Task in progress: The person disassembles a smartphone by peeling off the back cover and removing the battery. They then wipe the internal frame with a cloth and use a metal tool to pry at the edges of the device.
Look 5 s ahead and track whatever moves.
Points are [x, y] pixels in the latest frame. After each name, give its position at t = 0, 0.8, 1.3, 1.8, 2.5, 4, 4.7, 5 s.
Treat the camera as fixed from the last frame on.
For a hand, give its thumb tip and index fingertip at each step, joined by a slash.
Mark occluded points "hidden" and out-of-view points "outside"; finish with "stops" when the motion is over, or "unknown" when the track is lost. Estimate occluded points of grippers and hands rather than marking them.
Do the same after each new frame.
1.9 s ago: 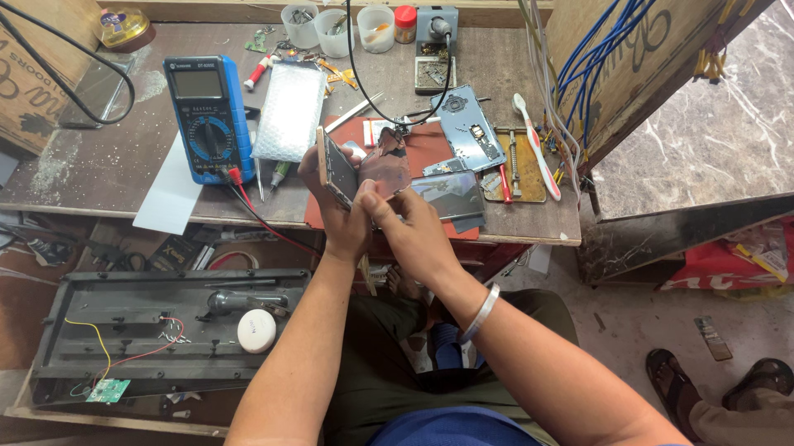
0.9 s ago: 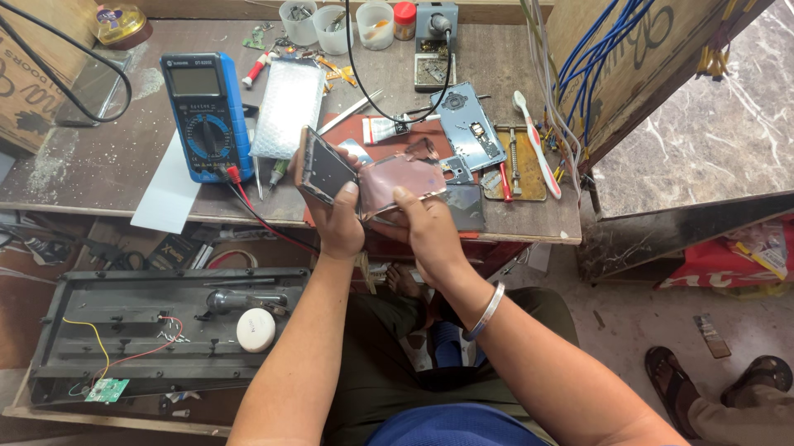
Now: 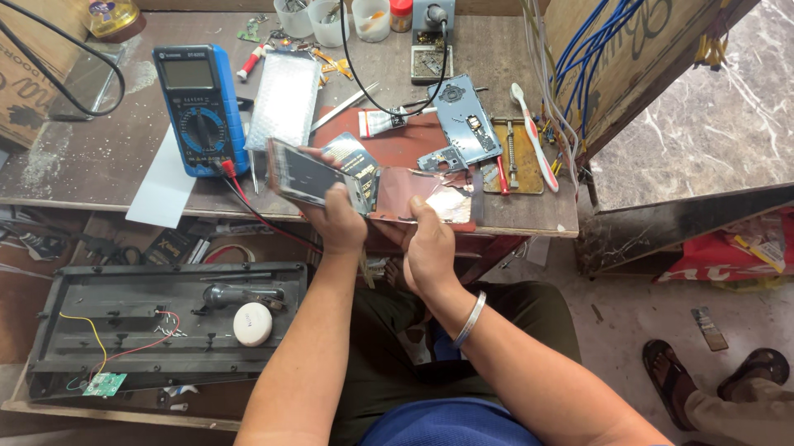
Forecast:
opened smartphone body with battery: [306, 176] [275, 163] [264, 164] [262, 164] [272, 162] hidden [269, 188] [245, 159]
copper-backed phone display panel: [422, 196] [376, 188] [373, 189] [373, 191] [375, 189] [351, 191] [354, 192] [365, 189]
left hand: [334, 179]/[282, 132] [305, 157]/[252, 134] [299, 157]/[279, 132] [296, 160]/[261, 136] [301, 163]/[254, 142] [277, 161]/[292, 154] [285, 161]/[294, 148] [313, 165]/[302, 144]
right hand: [416, 179]/[390, 179] [418, 258]/[409, 241] [428, 247]/[414, 220] [445, 279]/[444, 231] [452, 298]/[473, 224] [626, 238]/[600, 247] [650, 228]/[621, 266] [572, 264]/[608, 227]

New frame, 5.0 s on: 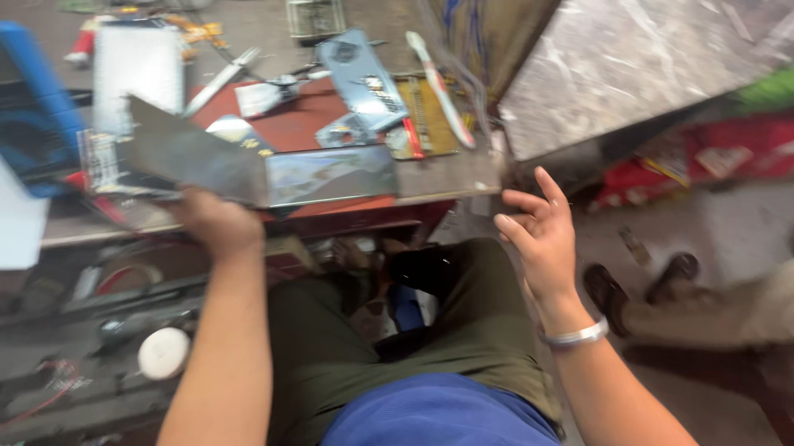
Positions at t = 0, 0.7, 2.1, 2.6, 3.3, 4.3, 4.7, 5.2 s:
opened smartphone body with battery: [109, 166] [175, 160] [191, 155] [199, 152] [217, 154] [205, 162] [202, 170] [212, 131]
copper-backed phone display panel: [273, 176] [304, 175] [310, 175] [284, 153] [291, 124] [319, 135] [329, 142] [332, 113]
left hand: [202, 159]/[183, 136] [220, 149]/[152, 121] [235, 155]/[154, 118] [243, 155]/[150, 106] [271, 148]/[177, 112] [241, 156]/[151, 120] [228, 157]/[124, 133] [273, 116]/[173, 94]
right hand: [501, 217]/[530, 173] [381, 220]/[373, 203] [401, 200]/[384, 109] [316, 169]/[329, 47] [286, 177]/[298, 145] [294, 182]/[323, 197] [290, 180]/[293, 183] [299, 168]/[307, 174]

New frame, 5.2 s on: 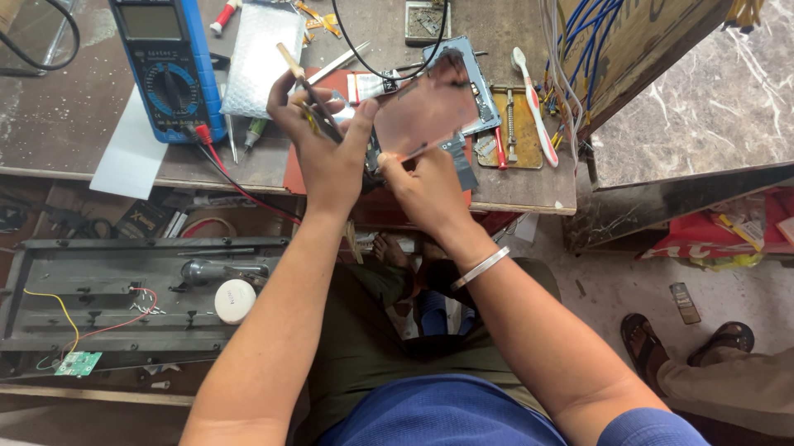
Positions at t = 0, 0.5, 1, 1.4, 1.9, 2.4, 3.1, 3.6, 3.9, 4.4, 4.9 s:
opened smartphone body with battery: [318, 109] [352, 86] [378, 100] [393, 87] [408, 92] [415, 97] [418, 90] [411, 92] [408, 93] [387, 87] [358, 103]
copper-backed phone display panel: [424, 111] [420, 89] [443, 87] [459, 86] [474, 104] [484, 107] [491, 100] [484, 103] [479, 104] [451, 87] [417, 91]
left hand: [374, 105]/[292, 71] [404, 102]/[320, 48] [389, 133]/[351, 76] [391, 173]/[374, 153] [402, 175]/[400, 160] [399, 177]/[398, 172] [397, 179]/[394, 167] [387, 179]/[379, 177] [389, 180]/[379, 174] [411, 156]/[350, 54] [401, 140]/[350, 76]
right hand: [383, 158]/[387, 165] [388, 145]/[373, 149] [410, 144]/[384, 145] [417, 133]/[390, 128] [423, 149]/[410, 131] [429, 150]/[393, 150] [430, 142]/[395, 145] [417, 153]/[390, 157] [416, 152]/[386, 153] [412, 153]/[392, 162] [399, 146]/[416, 164]

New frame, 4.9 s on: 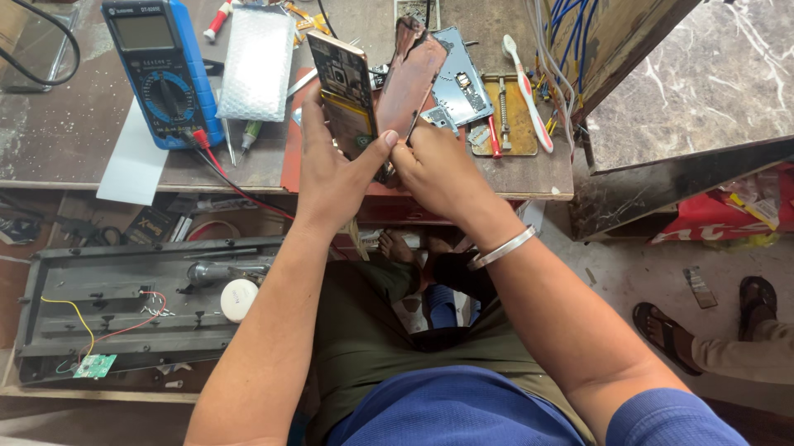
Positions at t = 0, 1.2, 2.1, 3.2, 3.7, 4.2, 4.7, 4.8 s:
opened smartphone body with battery: [349, 99] [350, 110] [333, 113] [352, 136] [358, 133] [358, 132] [339, 108] [333, 102]
copper-backed phone display panel: [409, 84] [378, 97] [451, 120] [682, 99] [661, 84] stops
left hand: [393, 133]/[339, 73] [387, 143]/[366, 102] [364, 159]/[314, 86] [363, 170]/[322, 112] [365, 169]/[330, 114] [368, 168]/[332, 116] [343, 122]/[344, 106] [319, 111]/[334, 106]
right hand: [394, 140]/[412, 157] [395, 188]/[372, 154] [463, 178]/[440, 147] [676, 114]/[664, 117] [686, 96]/[720, 79] [491, 220]/[486, 207] [445, 227]/[439, 216] [447, 232]/[440, 221]

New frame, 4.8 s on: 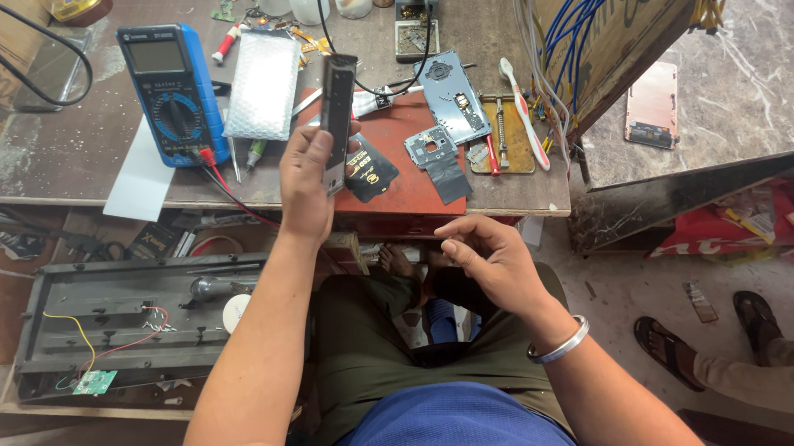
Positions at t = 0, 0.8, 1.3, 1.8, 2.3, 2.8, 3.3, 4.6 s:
opened smartphone body with battery: [336, 121] [321, 128] [326, 124] [315, 131] [318, 131] [324, 129] [341, 134] [350, 127]
left hand: [323, 130]/[337, 125] [288, 131]/[332, 107] [279, 121]/[343, 97] [309, 127]/[329, 85] [322, 135]/[322, 81] [329, 134]/[323, 80] [342, 151]/[336, 106] [346, 149]/[352, 115]
right hand: [447, 247]/[441, 237] [382, 175]/[387, 157] [403, 142]/[395, 160] [391, 136]/[377, 134] [382, 142]/[375, 110] [384, 140]/[377, 118] [396, 158]/[389, 142] [400, 166]/[401, 158]

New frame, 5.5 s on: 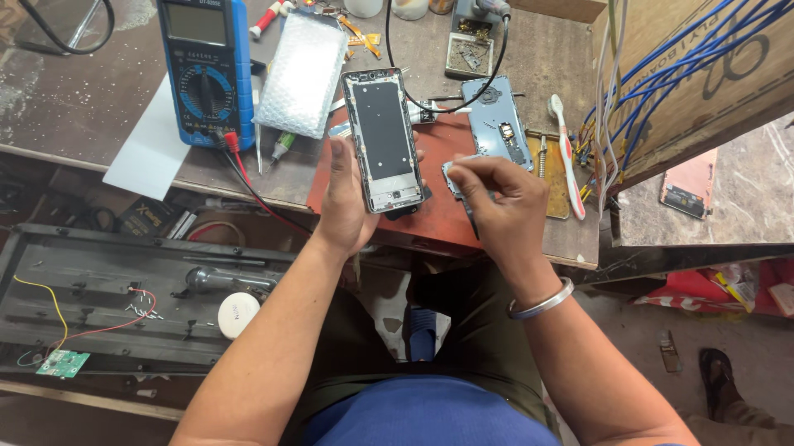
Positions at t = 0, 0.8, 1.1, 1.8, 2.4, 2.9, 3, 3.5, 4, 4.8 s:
opened smartphone body with battery: [382, 139] [412, 155] [393, 171] [386, 175] [393, 169] [392, 177] [391, 178] [404, 187] stops
motherboard cover with black flap: [454, 173] [454, 173] [454, 173] [474, 188] [497, 141] [484, 136] stops
white and red toothbrush: [567, 155] [567, 155] [567, 155] [567, 155] hidden hidden hidden [560, 139] [572, 162] [422, 176]
left hand: [329, 141]/[396, 127] [403, 167]/[417, 151] [389, 182]/[399, 175] [391, 181]/[394, 173] [401, 177]/[401, 170] [394, 175]/[369, 204] [391, 174]/[361, 210] [410, 155]/[404, 156] [299, 142]/[405, 115] [421, 187]/[434, 155]
right hand: [456, 169]/[460, 168] [440, 181]/[443, 138] [429, 184]/[428, 146] [467, 198]/[451, 154] [494, 95]/[498, 77] [492, 91]/[494, 76] [497, 97]/[498, 84] [556, 177]/[566, 162] [570, 196]/[581, 179] [442, 218]/[449, 192]

